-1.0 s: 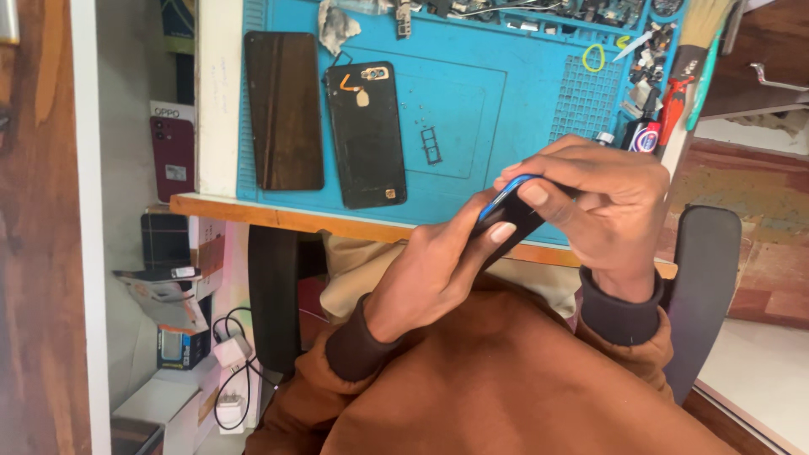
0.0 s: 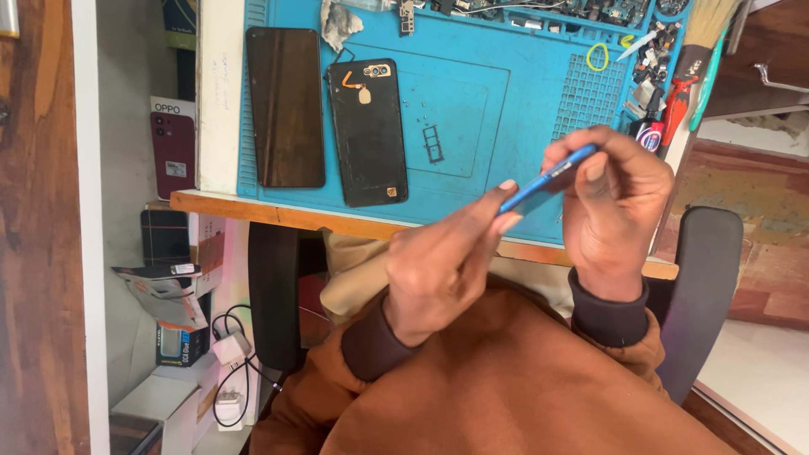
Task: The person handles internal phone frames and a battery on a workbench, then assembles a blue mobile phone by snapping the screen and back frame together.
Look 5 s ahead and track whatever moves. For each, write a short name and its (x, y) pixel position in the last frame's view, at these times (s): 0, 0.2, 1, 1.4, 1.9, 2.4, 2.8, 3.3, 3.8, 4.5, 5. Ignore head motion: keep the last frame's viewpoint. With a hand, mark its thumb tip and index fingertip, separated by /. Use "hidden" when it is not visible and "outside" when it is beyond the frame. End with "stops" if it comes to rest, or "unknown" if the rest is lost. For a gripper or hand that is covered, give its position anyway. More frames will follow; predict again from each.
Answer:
blue smartphone: (544, 187) (470, 145) (433, 165) (430, 162) (450, 176) (457, 175) (419, 167) (424, 168) (416, 181) (425, 196) (455, 177)
left hand: (503, 213)/(495, 182) (421, 169)/(431, 160) (462, 177)/(440, 146) (468, 168)/(433, 139) (476, 177)/(446, 128) (471, 171)/(438, 135) (466, 170)/(438, 124) (426, 153)/(398, 121) (425, 174)/(403, 148) (461, 197)/(442, 183) (485, 163)/(492, 142)
right hand: (594, 168)/(579, 138) (533, 196)/(532, 139) (480, 187)/(493, 147) (482, 176)/(491, 138) (488, 190)/(494, 157) (498, 192)/(508, 141) (501, 199)/(513, 167) (500, 216)/(502, 192) (510, 210)/(517, 167) (501, 202)/(517, 177) (511, 191)/(525, 161)

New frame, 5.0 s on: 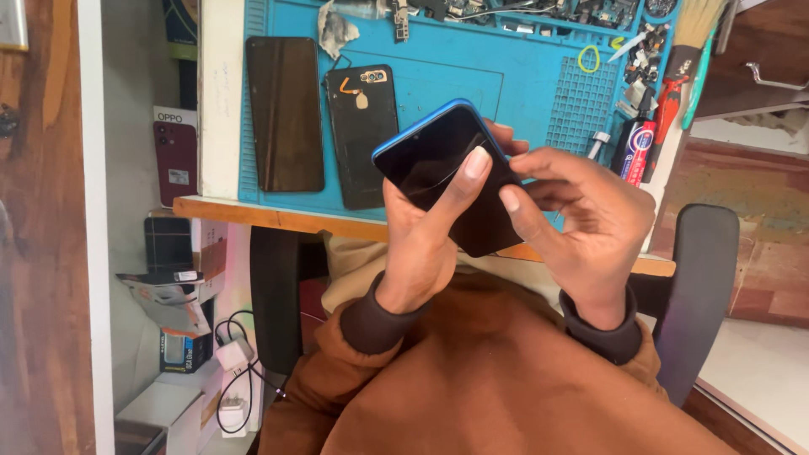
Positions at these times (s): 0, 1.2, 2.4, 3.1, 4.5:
blue smartphone: (453, 178) (462, 198) (481, 184) (517, 202) (506, 177)
left hand: (481, 163)/(488, 143) (501, 183)/(500, 165) (522, 168)/(466, 122) (477, 136)/(496, 118) (462, 139)/(459, 130)
right hand: (507, 191)/(521, 161) (509, 175)/(523, 156) (552, 166)/(542, 153) (534, 168)/(493, 152) (557, 232)/(522, 141)

